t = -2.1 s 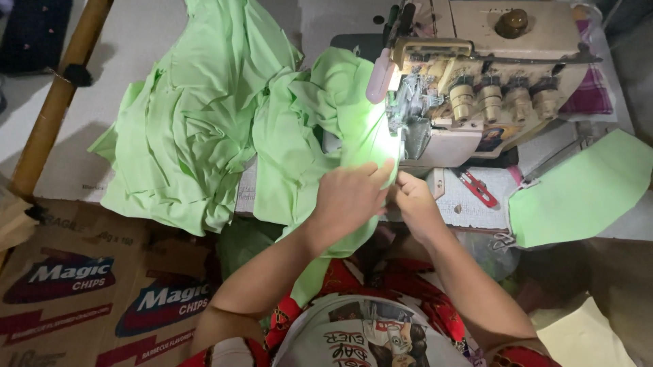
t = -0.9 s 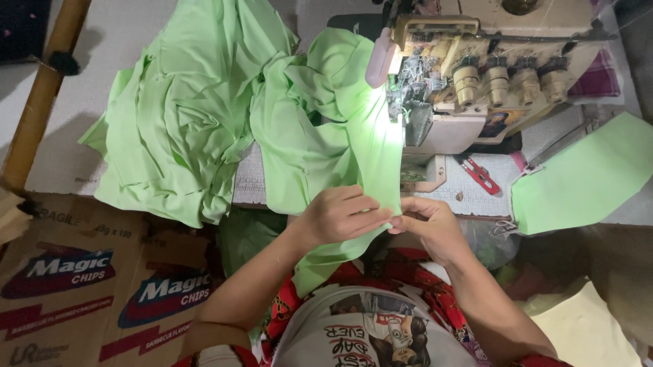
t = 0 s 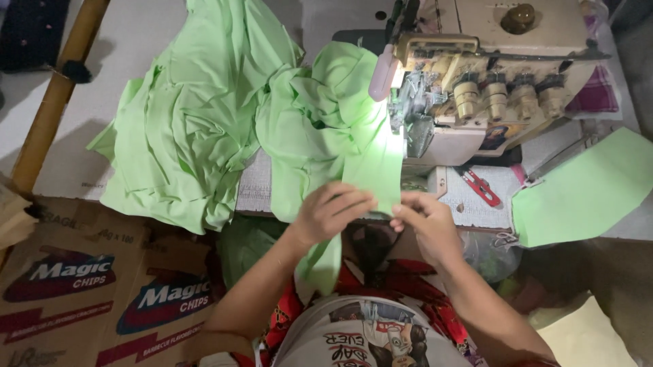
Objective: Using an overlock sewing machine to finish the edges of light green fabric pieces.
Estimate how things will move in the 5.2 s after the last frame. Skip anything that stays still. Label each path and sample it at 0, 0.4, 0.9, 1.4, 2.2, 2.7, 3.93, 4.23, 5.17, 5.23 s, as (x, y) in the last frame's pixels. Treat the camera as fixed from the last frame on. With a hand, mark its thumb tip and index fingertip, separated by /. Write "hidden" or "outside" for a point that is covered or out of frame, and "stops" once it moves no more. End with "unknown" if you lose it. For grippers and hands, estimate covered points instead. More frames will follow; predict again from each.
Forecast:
light green fabric garment piece: (332, 143) (329, 123) (320, 141) (334, 173) (332, 189) (345, 165) (541, 182) (491, 217) (411, 181) (391, 205)
red thread snips: (480, 188) (480, 188) (473, 181) (491, 189) (444, 163) (482, 191) stops
left hand: (368, 203)/(374, 201) (354, 138)/(378, 142) (368, 137)/(362, 121) (358, 121)/(351, 102) (350, 166)/(351, 161) (460, 182)/(465, 160) (463, 189)/(465, 147) (412, 199)/(435, 149) (253, 197)/(277, 188) (221, 238)/(236, 217)
right hand: (394, 209)/(395, 201) (397, 148)/(421, 163) (454, 183)/(469, 183) (502, 195)/(513, 210) (427, 173)/(438, 151) (439, 179)/(430, 155) outside (635, 126)/(612, 72) outside outside

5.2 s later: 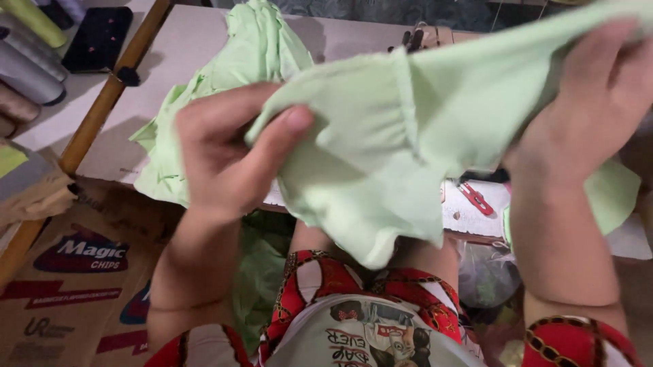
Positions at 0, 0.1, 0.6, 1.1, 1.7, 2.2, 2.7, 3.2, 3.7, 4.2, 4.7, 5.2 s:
light green fabric garment piece: (408, 138) (393, 151) (328, 215) (330, 200) (332, 213) (329, 212) (326, 205) (332, 198) (341, 204) (346, 203) (350, 204) (362, 201)
left hand: (305, 119)/(315, 129) (283, 142)/(289, 138) (356, 148)/(351, 144) (346, 132)/(340, 122) (371, 145)/(366, 141) (365, 131)/(363, 131) (357, 123)/(352, 124) (345, 120)/(338, 117) (343, 132)/(340, 134) (378, 125)/(376, 122) (385, 147)/(380, 142) (412, 165)/(412, 132)
right hand: (626, 27)/(594, 35) (590, 52)/(603, 34) (376, 182)/(372, 171) (372, 169)/(382, 170) (368, 194)/(378, 191) (354, 201)/(367, 200) (343, 203)/(348, 197) (365, 182)/(370, 187) (395, 175)/(393, 184) (397, 182)/(401, 188) (395, 200)/(399, 201) (412, 197)/(413, 199)

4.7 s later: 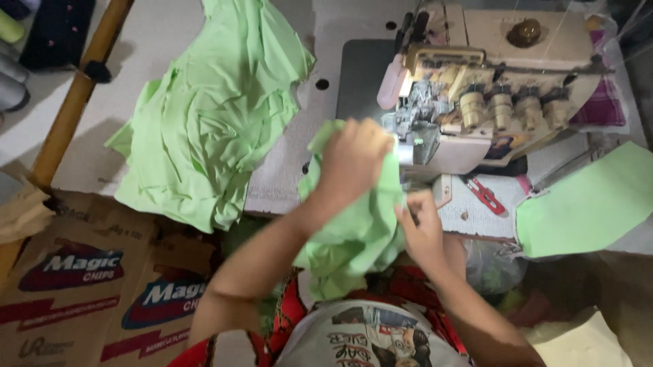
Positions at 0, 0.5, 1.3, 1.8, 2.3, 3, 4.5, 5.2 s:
light green fabric garment piece: (352, 214) (365, 212) (360, 195) (363, 183) (361, 198) (352, 178) (336, 173) (343, 169)
left hand: (388, 152)/(383, 147) (419, 174)/(419, 136) (380, 140)/(384, 127) (368, 188)/(328, 157) (320, 205)/(314, 187) (308, 173)/(287, 132) (397, 164)/(417, 142) (378, 113)/(378, 97)
right hand: (400, 207)/(404, 207) (419, 204)/(420, 205) (409, 191)/(415, 193) (405, 216)/(410, 215) (428, 258)/(422, 226) (404, 221)/(392, 205) (385, 242)/(382, 249) (393, 204)/(389, 215)

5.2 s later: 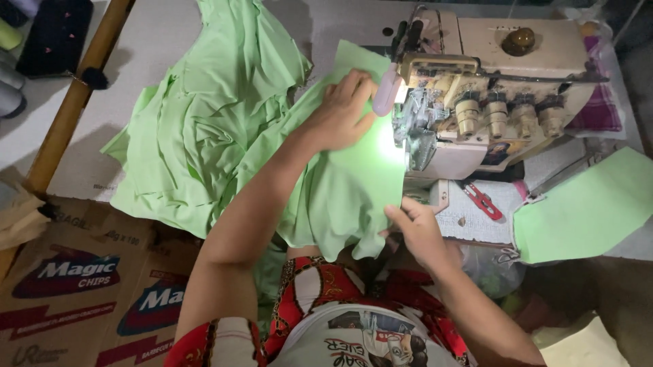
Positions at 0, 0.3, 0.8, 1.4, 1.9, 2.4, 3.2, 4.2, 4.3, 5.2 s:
light green fabric garment piece: (337, 173) (345, 170) (345, 161) (349, 179) (347, 178) (345, 175) (332, 126) (307, 153) (308, 158) (302, 158)
red thread snips: (483, 202) (483, 202) (483, 202) (483, 202) (483, 202) (483, 202) (483, 202) (484, 198) (488, 199) (380, 136)
left hand: (372, 117)/(372, 101) (372, 107)/(369, 89) (385, 252)/(379, 245) (406, 288)/(403, 296) (400, 294)/(395, 299) (339, 266)/(350, 244) (332, 174)/(321, 149) (314, 209)/(327, 194) (373, 254)/(366, 231) (353, 151)/(347, 151)
right hand: (387, 209)/(384, 219) (387, 197)/(401, 213) (393, 274)/(400, 252) (409, 300)/(404, 295) (409, 293)/(397, 291) (396, 300)/(392, 305) (401, 197)/(428, 208) (482, 204)/(486, 194) (493, 209)/(501, 211) (391, 143)/(392, 136)

